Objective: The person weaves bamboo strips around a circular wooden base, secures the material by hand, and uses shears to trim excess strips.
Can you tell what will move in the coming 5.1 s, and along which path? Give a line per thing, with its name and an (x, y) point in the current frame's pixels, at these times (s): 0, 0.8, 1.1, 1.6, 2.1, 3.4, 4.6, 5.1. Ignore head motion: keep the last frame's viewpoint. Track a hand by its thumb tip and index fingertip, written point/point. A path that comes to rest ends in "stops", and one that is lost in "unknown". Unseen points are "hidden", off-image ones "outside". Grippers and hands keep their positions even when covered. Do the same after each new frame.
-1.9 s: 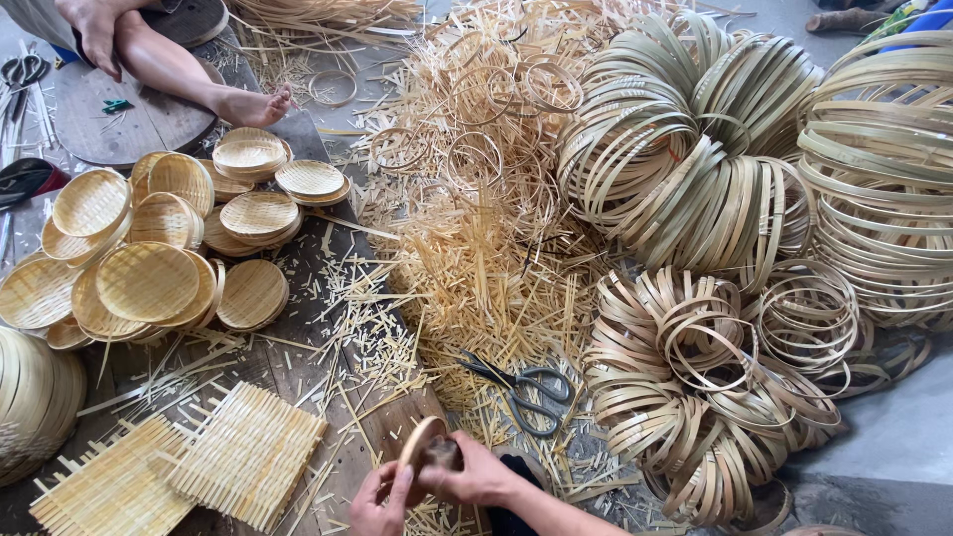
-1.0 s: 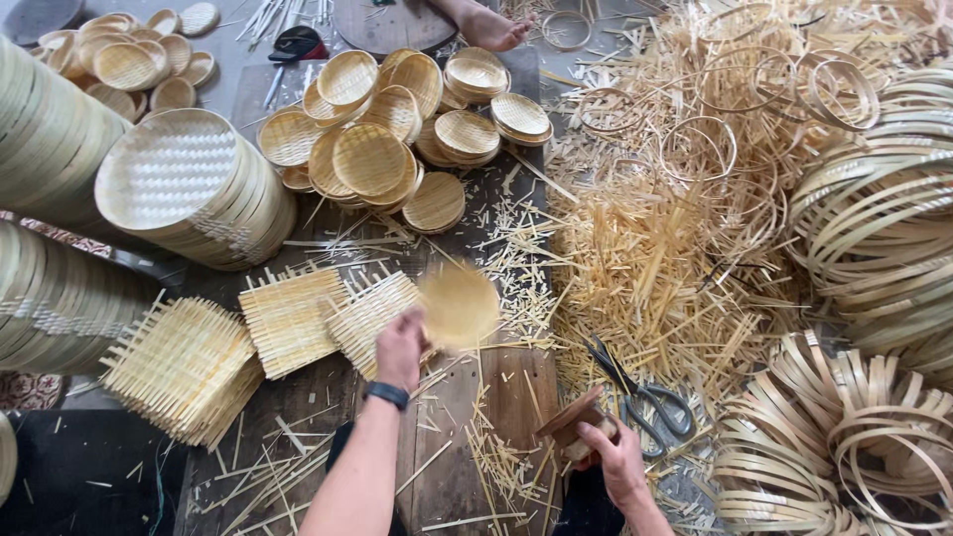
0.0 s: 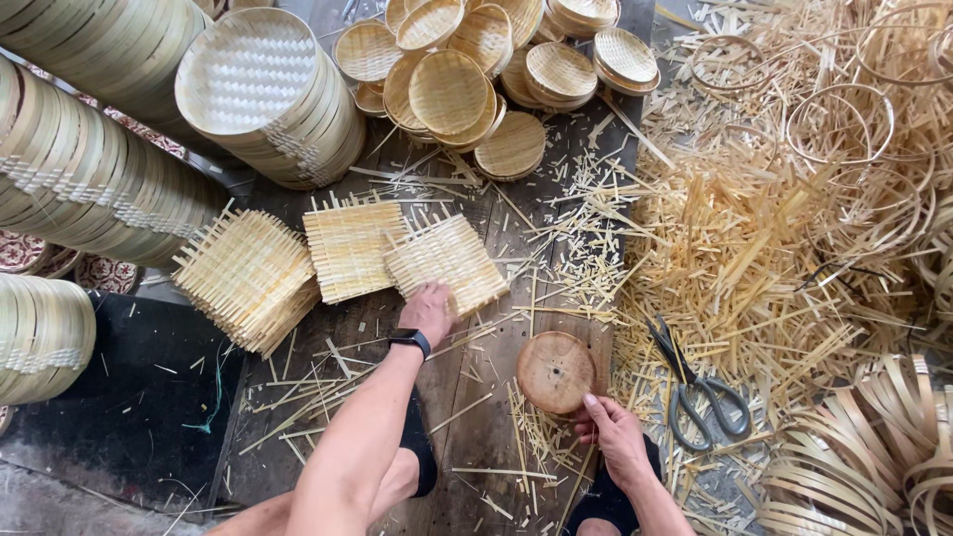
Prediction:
woven bamboo mat: (447, 266) (552, 373) (546, 371) (557, 372) stops
curved bamboo rim strip: hidden hidden hidden outside outside (609, 397) (578, 415) (568, 387)
left hand: (451, 312)/(443, 288) (518, 373)/(497, 350) (510, 373)/(508, 363) (499, 334)/(488, 324) (710, 387)/(713, 405) (540, 332)/(560, 351) (556, 345)/(543, 364) (534, 369)/(530, 355)
right hand: (590, 397)/(579, 409) (586, 391)/(590, 382) (586, 390)/(596, 382) outside (766, 483)/(765, 469) (699, 396)/(665, 406) (632, 363)/(630, 397) (609, 389)/(616, 381)

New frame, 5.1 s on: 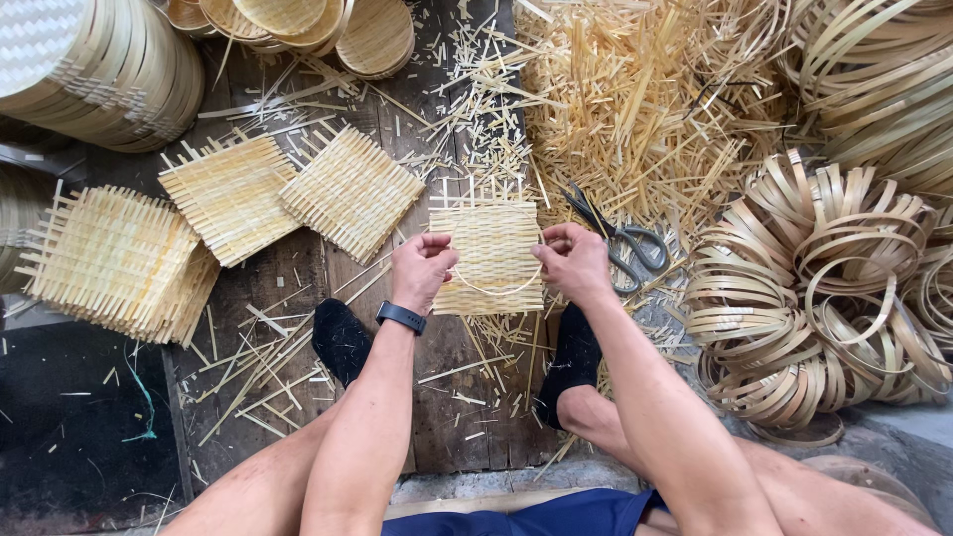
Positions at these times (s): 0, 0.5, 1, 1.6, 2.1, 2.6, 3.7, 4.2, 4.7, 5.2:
round wooden mold with handle: hidden hidden hidden hidden hidden hidden (471, 277) (506, 261) (503, 263) (517, 265)
woven bamboo mat: (485, 258) (485, 258) (485, 258) (485, 258) (506, 255) (501, 257) (475, 268) (502, 256) (501, 259) (516, 261)
large metal shears: (615, 238) (615, 238) (615, 238) (615, 238) (615, 238) (615, 238) (600, 245) (602, 296) (581, 279) (583, 261)
left hand: (456, 252)/(450, 240) (451, 255)/(444, 252) (451, 263)/(441, 258) (454, 265)/(446, 259) (502, 224)/(499, 219) (499, 214)/(491, 218) (481, 298)/(448, 261) (519, 289)/(530, 244) (511, 290)/(497, 240) (508, 294)/(521, 241)
right hand: (534, 249)/(541, 238) (524, 247)/(529, 238) (523, 251)/(529, 243) (523, 255)/(529, 248) (496, 294)/(493, 311) (519, 232)/(529, 247) (612, 279)/(636, 246) (596, 312)/(620, 307) (595, 286)/(606, 278) (595, 274)/(619, 250)

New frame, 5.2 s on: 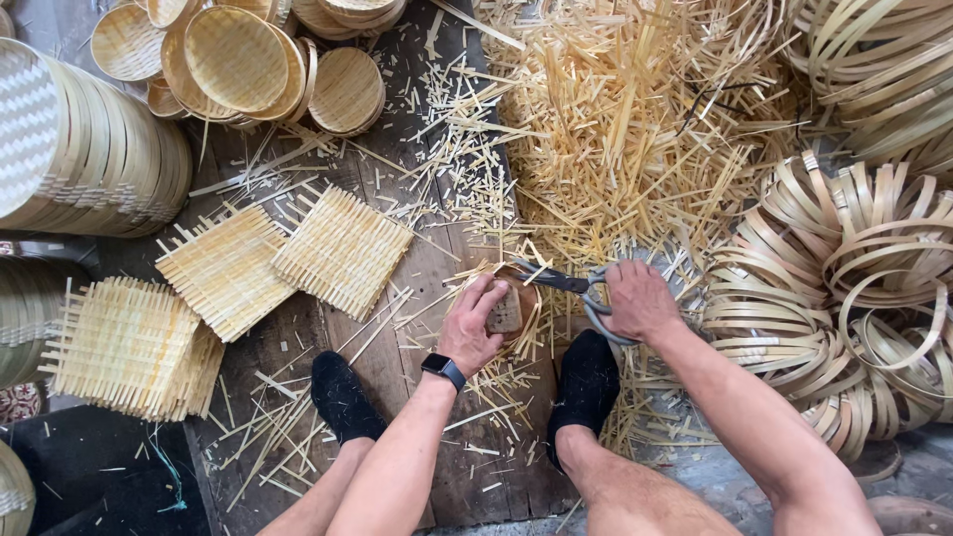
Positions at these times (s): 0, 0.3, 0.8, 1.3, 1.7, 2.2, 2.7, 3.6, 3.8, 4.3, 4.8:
round wooden mold with handle: (502, 307) (494, 302) (496, 306) (501, 311) (494, 309) (495, 311) (493, 313) (490, 316) (492, 314) (489, 313) (511, 337)
woven bamboo mat: (500, 302) (491, 299) (492, 303) (498, 308) (494, 308) (493, 310) (491, 311) (490, 314) (490, 313) (489, 313) (511, 318)
large metal shears: (584, 287) (587, 285) (571, 289) (580, 292) (573, 288) (577, 293) (571, 291) (567, 295) (565, 292) (620, 253) (617, 259)
left hand: (496, 336)/(502, 283) (510, 331)/(492, 286) (508, 328)/(482, 282) (495, 337)/(495, 295) (513, 333)/(501, 298) (501, 341)/(506, 308) (488, 344)/(511, 309) (503, 340)/(505, 299) (517, 338)/(514, 304) (508, 332)/(484, 289) (496, 300)/(497, 291)
right hand: (592, 304)/(616, 277) (609, 294)/(617, 285) (579, 316)/(608, 285) (603, 306)/(614, 297) (598, 295)/(608, 290) (608, 306)/(615, 291) (594, 300)/(604, 295) (596, 302)/(605, 294) (579, 313)/(600, 285) (604, 282)/(647, 274) (536, 311)/(539, 308)

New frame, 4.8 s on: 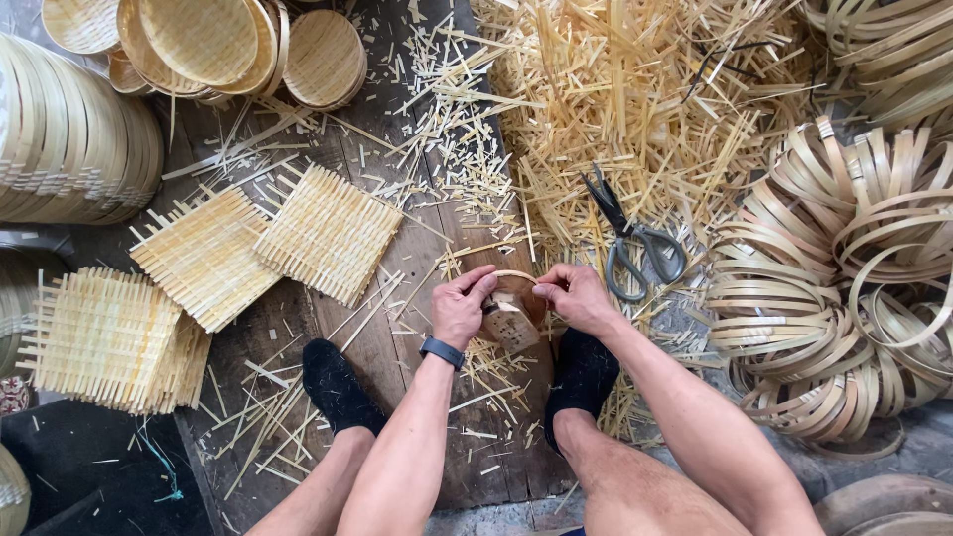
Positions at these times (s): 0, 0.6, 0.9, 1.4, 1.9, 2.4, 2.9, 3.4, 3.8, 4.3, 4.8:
round wooden mold with handle: (508, 317) (495, 299) (494, 298) (509, 311) (518, 305) (513, 297) (474, 290) (473, 292) hidden hidden hidden
woven bamboo mat: (508, 298) (496, 300) (495, 298) (503, 295) (446, 293) (212, 10) stops
woven bamboo mat: (328, 234) (328, 234) (328, 234) (328, 234) (328, 234) (328, 234) (328, 234) (301, 197) (479, 291) (475, 289) (495, 279)
curved bamboo rim strip: (508, 295) (495, 300) (494, 300) (495, 297) (435, 297) hidden hidden hidden hidden hidden hidden
left hand: (492, 279)/(492, 270) (478, 326)/(483, 322) (479, 327)/(485, 324) (487, 301)/(485, 282) (414, 252)/(416, 284) (422, 230)/(434, 254) (380, 262)/(354, 232) (304, 251)/(301, 228) (458, 349)/(458, 326) (439, 304)/(428, 288) (397, 274)/(382, 264)
right hand: (533, 289)/(537, 286) (527, 293)/(526, 298) (524, 294)/(532, 304) (496, 328)/(517, 297) (530, 306)/(528, 290) (531, 297)/(523, 283) (498, 288)/(498, 269) (507, 275)/(513, 265) (509, 291)/(516, 284) (511, 288)/(522, 272) outside

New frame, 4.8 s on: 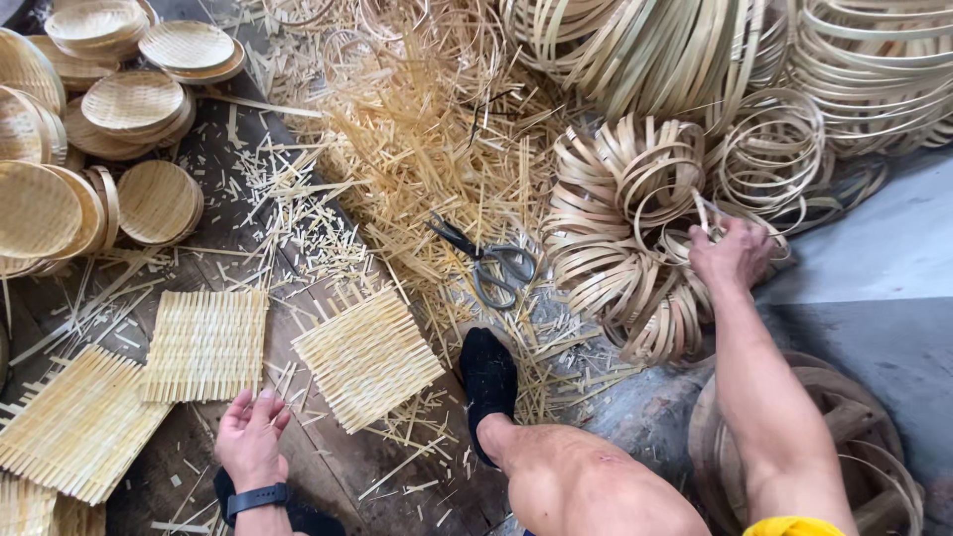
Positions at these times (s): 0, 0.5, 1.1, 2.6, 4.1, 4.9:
curved bamboo rim strip: hidden hidden (692, 204) (399, 453) (349, 410) (360, 373)
left hand: (266, 394)/(251, 392) (278, 401)/(272, 395) (275, 406)/(273, 401) (237, 360)/(309, 408) (287, 376)/(294, 403) (319, 385)/(314, 383)
right hand: (694, 232)/(721, 224) (607, 284)/(615, 281) (674, 170)/(696, 158) (334, 409)/(319, 402) (354, 336)/(369, 365) (383, 341)/(389, 331)

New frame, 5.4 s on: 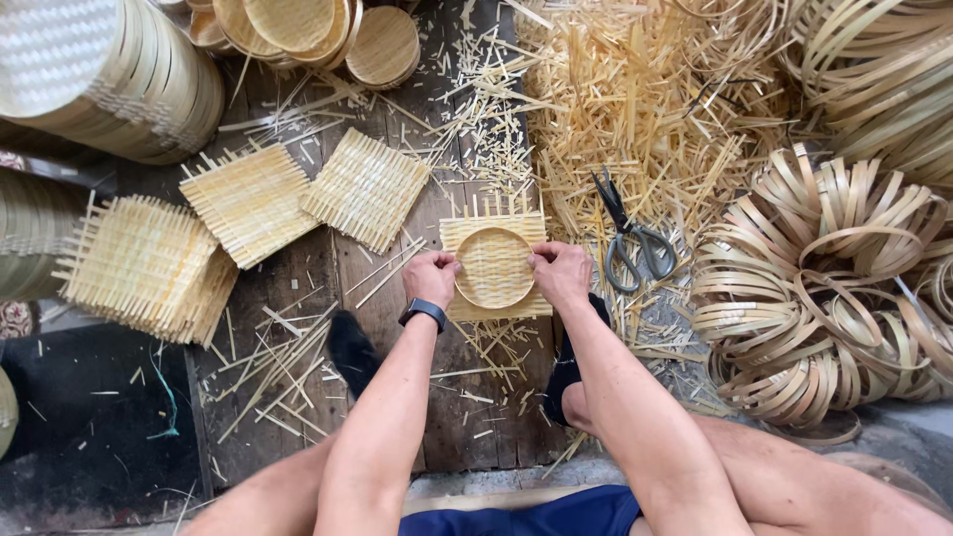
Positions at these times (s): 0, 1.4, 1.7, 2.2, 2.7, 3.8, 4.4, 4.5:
large metal shears: (627, 232) (627, 232) (627, 232) (627, 232) (627, 232) (627, 231) (628, 272) (628, 273)
left hand: (457, 262)/(452, 258) (511, 238)/(507, 225) (507, 235)/(505, 228) (505, 230)/(502, 229) (501, 231)/(498, 236) (499, 266)/(500, 252) (515, 270)/(509, 240) (521, 273)/(518, 245)
right hand: (532, 256)/(537, 248) (494, 304)/(499, 325) (496, 308)/(496, 321) (493, 306)/(499, 321) (522, 244)/(530, 265) (629, 277)/(652, 253) (607, 305)/(630, 304) (606, 302)/(631, 309)

